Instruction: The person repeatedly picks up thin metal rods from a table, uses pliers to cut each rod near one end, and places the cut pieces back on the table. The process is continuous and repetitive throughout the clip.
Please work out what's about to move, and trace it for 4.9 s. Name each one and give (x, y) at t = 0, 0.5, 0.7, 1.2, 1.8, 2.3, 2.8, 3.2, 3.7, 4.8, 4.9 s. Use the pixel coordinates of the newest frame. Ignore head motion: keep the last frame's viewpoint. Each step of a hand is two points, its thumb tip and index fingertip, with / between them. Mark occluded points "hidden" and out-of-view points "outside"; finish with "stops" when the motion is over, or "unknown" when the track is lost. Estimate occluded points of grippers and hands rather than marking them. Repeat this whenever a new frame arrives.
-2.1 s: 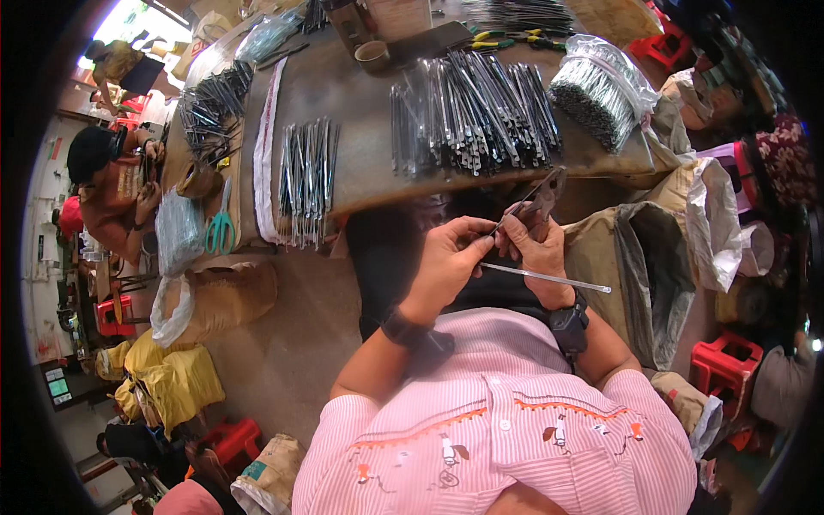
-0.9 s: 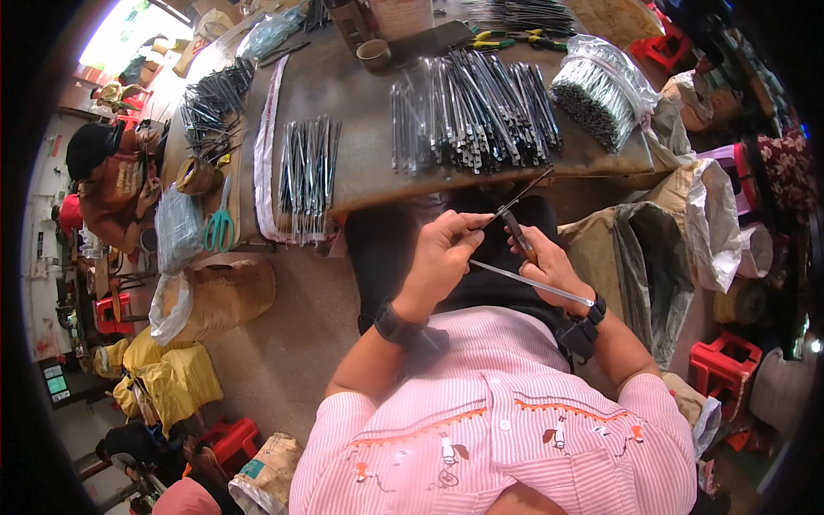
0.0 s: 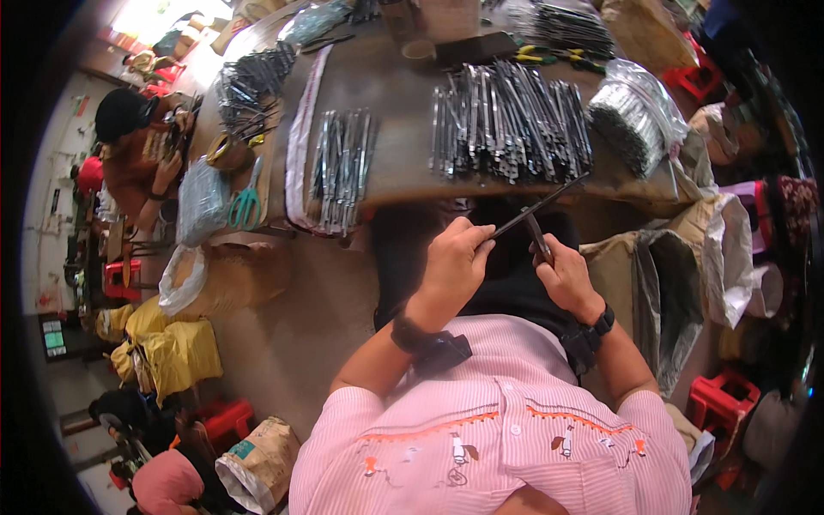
pliers with brown handles: (538, 238) (553, 236) (553, 235) (590, 240) (663, 192) (665, 177) (661, 172) (652, 191) (662, 179) (565, 225) (570, 226)
hinged metal rod assembly: (525, 214) (332, 166) hidden hidden hidden hidden hidden hidden hidden hidden hidden
flat metal rib: hidden hidden hidden hidden (429, 136) (417, 139) (420, 146) (399, 163) (421, 159) (479, 204) (474, 201)
thin metal rod: hidden hidden hidden hidden hidden hidden hidden (656, 169) (659, 166) (556, 219) (549, 219)
left hand: (493, 246)/(493, 225) (339, 182)/(332, 182) (376, 166)/(361, 162) (426, 161)/(416, 152) (418, 157)/(422, 155) (407, 179)/(414, 166) (405, 193)/(413, 177) (389, 210)/(397, 193) (405, 218)/(414, 199) (502, 253)/(498, 240) (498, 251)/(493, 239)
right hand: (543, 262)/(537, 250) (550, 264)/(538, 243) (549, 265)/(537, 246) (596, 248)/(580, 235) (646, 177)/(642, 185) (648, 173)/(647, 180) (645, 166)/(644, 174) (657, 180)/(652, 183) (670, 165)/(668, 169) (531, 231)/(536, 217) (538, 225)/(543, 210)

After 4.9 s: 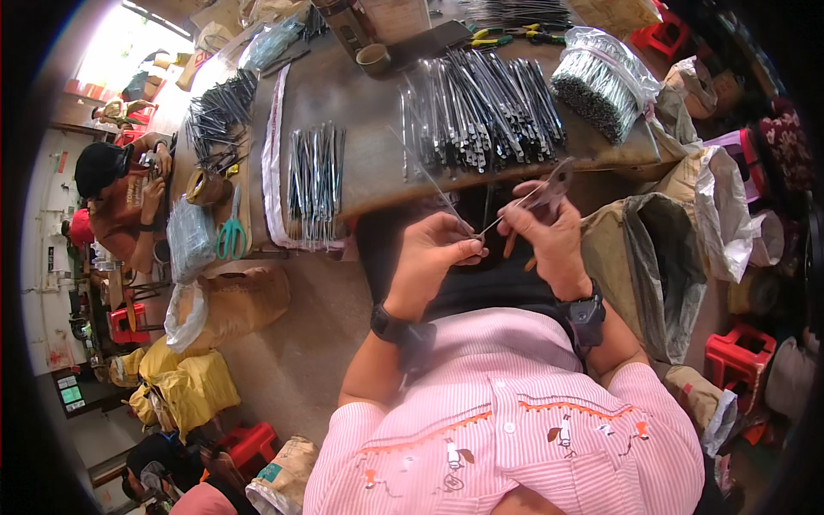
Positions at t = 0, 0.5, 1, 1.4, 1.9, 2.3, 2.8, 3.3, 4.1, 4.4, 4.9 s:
pliers with brown handles: (546, 206) (535, 208) (526, 204) (534, 199) (531, 203) (528, 206) (533, 204) (551, 233) (524, 238) (519, 238) (513, 230)
flat metal rib: (444, 197) (470, 207) (423, 236) (455, 243) (443, 217) (446, 217) (466, 216) (530, 258) (541, 261) (533, 251) (503, 205)
thin metal rod: (523, 202) (495, 245) (490, 239) (506, 214) (505, 218) (503, 222) (508, 219) (511, 205) (514, 207) (511, 203) (497, 198)
left hand: (477, 243)/(470, 232) (489, 267)/(492, 249) (475, 230)/(478, 242) (490, 249)/(484, 241) (489, 250)/(496, 230) (488, 254)/(496, 233) (493, 255)/(500, 235) (489, 246)/(493, 231) (489, 239)/(495, 222) (483, 241)/(490, 225) (467, 240)/(466, 218)
right hand: (513, 210)/(516, 194) (510, 217)/(508, 207) (498, 222)/(498, 219) (510, 204)/(506, 194) (514, 200)/(510, 196) (510, 204)/(507, 201) (514, 203)/(511, 200) (554, 234)/(536, 235) (548, 265)/(536, 247) (537, 262)/(534, 251) (527, 255)/(523, 243)

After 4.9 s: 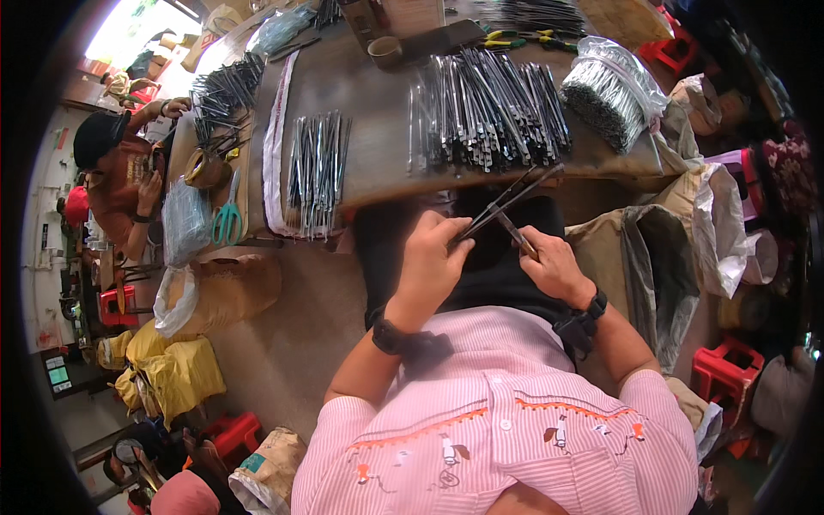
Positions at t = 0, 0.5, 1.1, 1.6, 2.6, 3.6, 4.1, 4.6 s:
pliers with brown handles: (514, 232) (512, 225) (534, 212) (549, 216) (651, 185) (570, 200) (545, 206) (553, 206)
flat metal rib: hidden hidden hidden hidden (383, 169) (476, 190) (449, 192) (482, 201)
thin metal rod: hidden hidden hidden hidden (641, 151) (558, 192) (533, 199) (515, 228)
left hand: (469, 238)/(470, 216) (460, 237)/(460, 219) (338, 179)/(323, 175) (401, 164)/(394, 159) (378, 205)/(379, 193) (495, 243)/(490, 229) (483, 238)/(478, 228) (496, 265)/(502, 246)
right hand: (527, 257)/(523, 245) (525, 252)/(519, 241) (533, 245)/(521, 228) (550, 242)/(538, 230) (638, 169)/(642, 168) (542, 201)/(547, 195) (513, 211)/(518, 200) (528, 209)/(525, 199)

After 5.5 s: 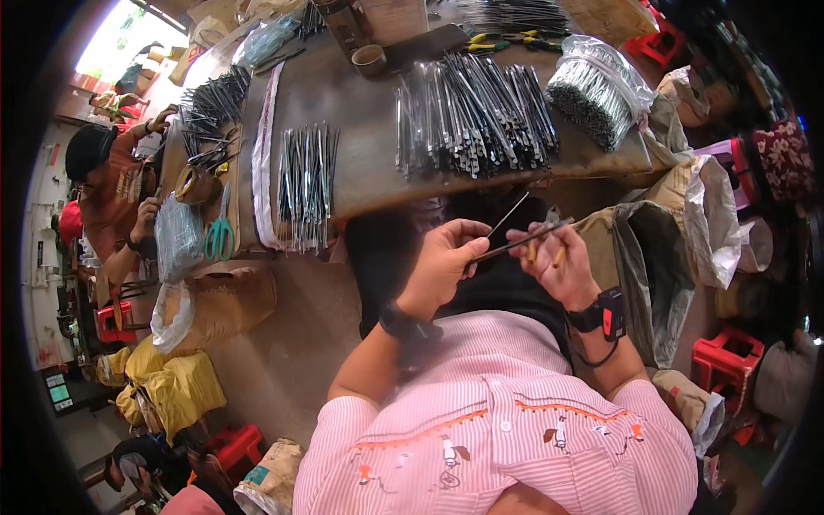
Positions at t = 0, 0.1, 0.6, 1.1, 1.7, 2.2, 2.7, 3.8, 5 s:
pliers with brown handles: (548, 232) (546, 233) (512, 240) (512, 238) (509, 214) (497, 198) (475, 218) (515, 211) (633, 153)
flat metal rib: (520, 241) (529, 253) (533, 260) (505, 223) (424, 178) (413, 169) (397, 164) hidden hidden
thin metal rod: (507, 215) (507, 216) (511, 208) (498, 208) (417, 172) (458, 225) (445, 237) hidden hidden
left hand: (487, 242)/(487, 234) (486, 244)/(490, 232) (481, 239)/(487, 228) (475, 241)/(474, 227) (408, 213)/(411, 203) (449, 213)/(450, 206) (427, 198)/(432, 195) (383, 165)/(374, 157) (378, 181)/(385, 178)
right hand: (551, 228)/(531, 226) (543, 251)/(523, 241) (529, 271)/(514, 249) (525, 262)/(520, 252) (507, 245)/(497, 231) (472, 231)/(470, 219) (455, 257)/(456, 243) (504, 226)/(498, 226) (617, 148)/(616, 152)

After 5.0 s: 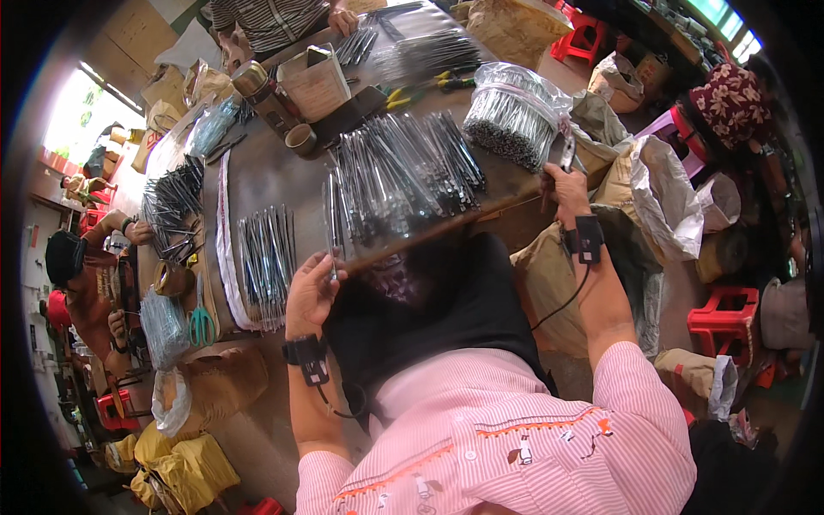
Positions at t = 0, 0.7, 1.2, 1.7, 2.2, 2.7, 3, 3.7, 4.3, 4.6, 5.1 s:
pliers with brown handles: (563, 164) (554, 172) (494, 231) (471, 247) (473, 239) (459, 248) (469, 250) (457, 279) (455, 279) (444, 273) (462, 256)
flat metal rib: (331, 225) (334, 242) (388, 258) (388, 258) (403, 263) (413, 269) (412, 283) (472, 299) (469, 281) (409, 254) hidden
thin metal rod: hidden (549, 163) (473, 236) (461, 244) (437, 274) (440, 253) (441, 254) (443, 248) (440, 248) (413, 251) hidden
left hand: (326, 255)/(332, 251) (344, 289)/(350, 280) (413, 300)/(410, 289) (420, 296)/(416, 286) (427, 313)/(426, 294) (417, 294)/(421, 289) (425, 292)/(422, 287) (416, 288)/(420, 275) (417, 290)/(416, 275) (391, 289)/(388, 278) (272, 273)/(268, 274)
right hand: (546, 164)/(547, 168) (551, 158)/(549, 161) (471, 243)/(471, 232) (442, 269)/(446, 263) (448, 249)/(445, 237) (435, 263)/(435, 256) (455, 250)/(445, 260) (474, 305)/(454, 281) (474, 295)/(466, 285) (459, 294)/(446, 282) (470, 285)/(452, 272)

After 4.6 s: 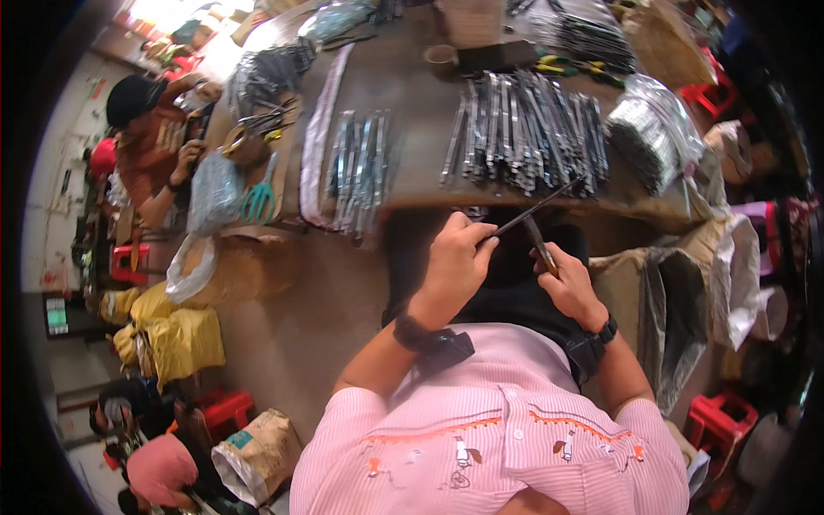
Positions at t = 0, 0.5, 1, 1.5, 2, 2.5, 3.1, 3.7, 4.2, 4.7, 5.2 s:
pliers with brown handles: (541, 247) (564, 239) (576, 255) (667, 230) (678, 203) (674, 195) (634, 215) (595, 233) (598, 230) (600, 236) (588, 233)
flat metal rib: (452, 139) (452, 139) (452, 139) (449, 137) (449, 144) (455, 154) (502, 209) (508, 205) (523, 217) (530, 221) (545, 211)
thin metal rod: hidden hidden hidden hidden hidden (674, 184) (612, 214) (583, 226) (547, 248) (549, 257) (557, 238)
left hand: (494, 240)/(494, 228) (363, 175)/(357, 174) (444, 175)/(435, 170) (434, 160)/(434, 162) (431, 173)/(436, 171) (433, 198)/(442, 187) (491, 242)/(493, 229) (522, 254)/(519, 243) (522, 280)/(526, 262) (532, 282)/(539, 267) (540, 268)/(543, 259)
right hand: (546, 274)/(538, 256) (559, 270)/(547, 249) (573, 284)/(561, 269) (669, 232)/(663, 221) (656, 191)/(663, 191) (677, 182)/(672, 181) (618, 211)/(616, 207) (560, 234)/(563, 229) (573, 225)/(574, 218) (579, 227)/(576, 226) (564, 226)/(561, 225)

